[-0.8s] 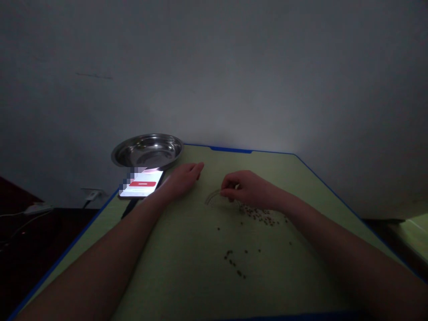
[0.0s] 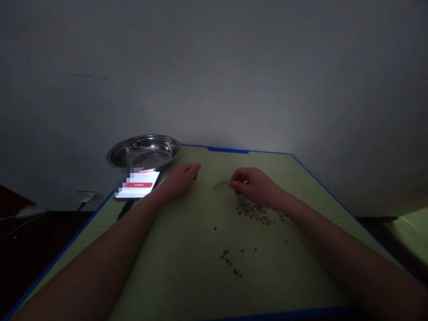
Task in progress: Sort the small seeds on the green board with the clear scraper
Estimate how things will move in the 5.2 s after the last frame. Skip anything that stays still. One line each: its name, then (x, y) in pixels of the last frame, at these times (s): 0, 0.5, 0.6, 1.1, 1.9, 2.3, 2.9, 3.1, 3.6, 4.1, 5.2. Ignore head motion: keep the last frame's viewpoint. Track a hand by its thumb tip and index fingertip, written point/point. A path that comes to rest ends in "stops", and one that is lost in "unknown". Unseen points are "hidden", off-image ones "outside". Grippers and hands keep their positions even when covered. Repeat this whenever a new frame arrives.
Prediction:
clear plastic protractor scraper: (229, 189) (224, 196) (225, 195) (216, 216) (253, 248) (249, 248) (252, 228) (241, 233) (245, 229) (261, 214) (241, 230)
right hand: (230, 183)/(232, 188) (225, 190)/(228, 194) (226, 189)/(228, 193) (216, 209)/(216, 212) (250, 240)/(250, 244) (247, 239)/(246, 244) (249, 217)/(248, 222) (240, 225)/(241, 230) (243, 220)/(244, 225) (257, 207)/(259, 214) (240, 220)/(240, 225)

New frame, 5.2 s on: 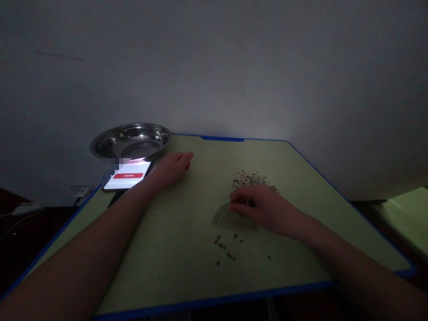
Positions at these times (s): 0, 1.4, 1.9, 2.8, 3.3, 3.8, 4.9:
clear plastic protractor scraper: (233, 217) (196, 267) (251, 237) (234, 257) (232, 280) (279, 200) (281, 169)
left hand: (193, 154)/(185, 170) (193, 154)/(185, 171) (193, 155)/(186, 170) (193, 154)/(186, 170) (193, 154)/(186, 171) (193, 155)/(186, 171) (141, 154)/(141, 159)
right hand: (233, 207)/(233, 212) (191, 255)/(188, 255) (245, 224)/(244, 229) (230, 243)/(227, 247) (224, 266)/(223, 271) (277, 187)/(278, 193) (285, 159)/(282, 167)

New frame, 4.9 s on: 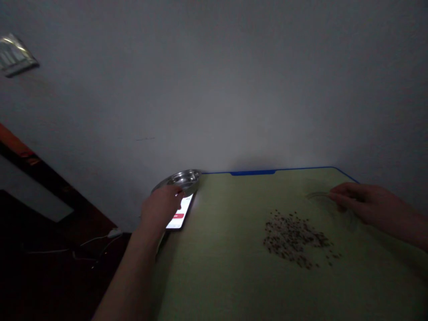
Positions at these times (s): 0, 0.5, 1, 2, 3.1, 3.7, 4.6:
clear plastic protractor scraper: (332, 208) (334, 208) (332, 210) (302, 215) (298, 226) (309, 216) (308, 219)
left hand: (186, 196)/(185, 199) (189, 197)/(188, 200) (218, 198)/(214, 197) (234, 205)/(235, 205) (235, 206)/(234, 208) (234, 206)/(234, 209) (235, 209)/(234, 212)
right hand: (333, 194)/(331, 204) (332, 195)/(333, 203) (329, 199)/(326, 201) (302, 204)/(296, 204) (298, 213)/(291, 212) (307, 203)/(302, 205) (312, 204)/(306, 206)

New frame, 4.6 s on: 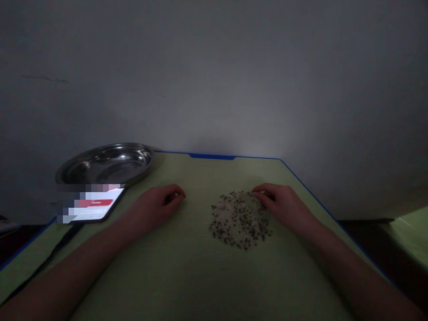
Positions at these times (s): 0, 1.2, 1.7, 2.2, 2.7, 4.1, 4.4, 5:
clear plastic protractor scraper: (253, 206) (237, 204) (219, 215) (243, 211) (244, 241) (223, 173) (204, 181) (204, 198)
pile of small mixed seeds: (239, 220) (239, 219) (232, 224) (248, 216) (243, 207) (241, 201) (221, 200) (221, 213)
left hand: (183, 197)/(183, 200) (181, 199)/(183, 202) (180, 197)/(183, 200) (178, 195)/(182, 199) (179, 194)/(181, 198) (176, 191)/(179, 196) (168, 181)/(172, 186) (168, 181)/(171, 185)
right hand: (258, 192)/(253, 194) (237, 196)/(233, 199) (221, 202)/(215, 202) (246, 198)/(241, 198) (246, 225)/(238, 226) (225, 167)/(225, 170) (202, 172)/(203, 175) (200, 188)/(199, 190)

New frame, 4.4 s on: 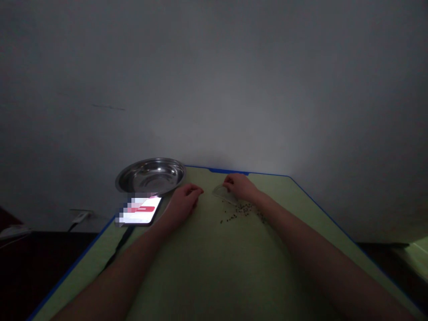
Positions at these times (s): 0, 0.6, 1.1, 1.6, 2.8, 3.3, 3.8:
clear plastic protractor scraper: (225, 193) (232, 207) (235, 198) (221, 239) (248, 229) (224, 248) (245, 259)
pile of small mixed seeds: (245, 210) (267, 215) stops
right hand: (225, 185)/(224, 187) (228, 198)/(226, 200) (233, 191)/(231, 193) (223, 227)/(219, 229) (245, 219)/(242, 221) (224, 238)/(218, 238) (245, 244)/(238, 240)

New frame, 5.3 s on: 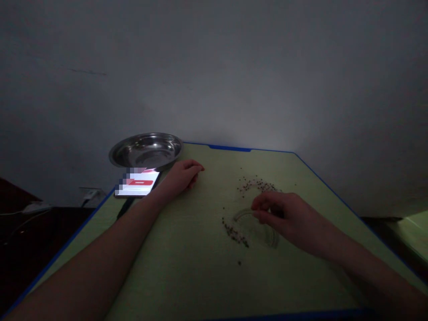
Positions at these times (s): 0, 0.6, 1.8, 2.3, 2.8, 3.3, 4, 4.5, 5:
clear plastic protractor scraper: (255, 226) (236, 294) (219, 232) (278, 228) (267, 255) (262, 261) (258, 255) (251, 273) (254, 303)
right hand: (254, 215)/(251, 218) (243, 273)/(235, 280) (219, 218)/(216, 221) (273, 217)/(271, 222) (263, 239)/(258, 243) (262, 245)/(258, 251) (252, 238)/(248, 244) (245, 255)/(240, 259) (245, 286)/(243, 295)

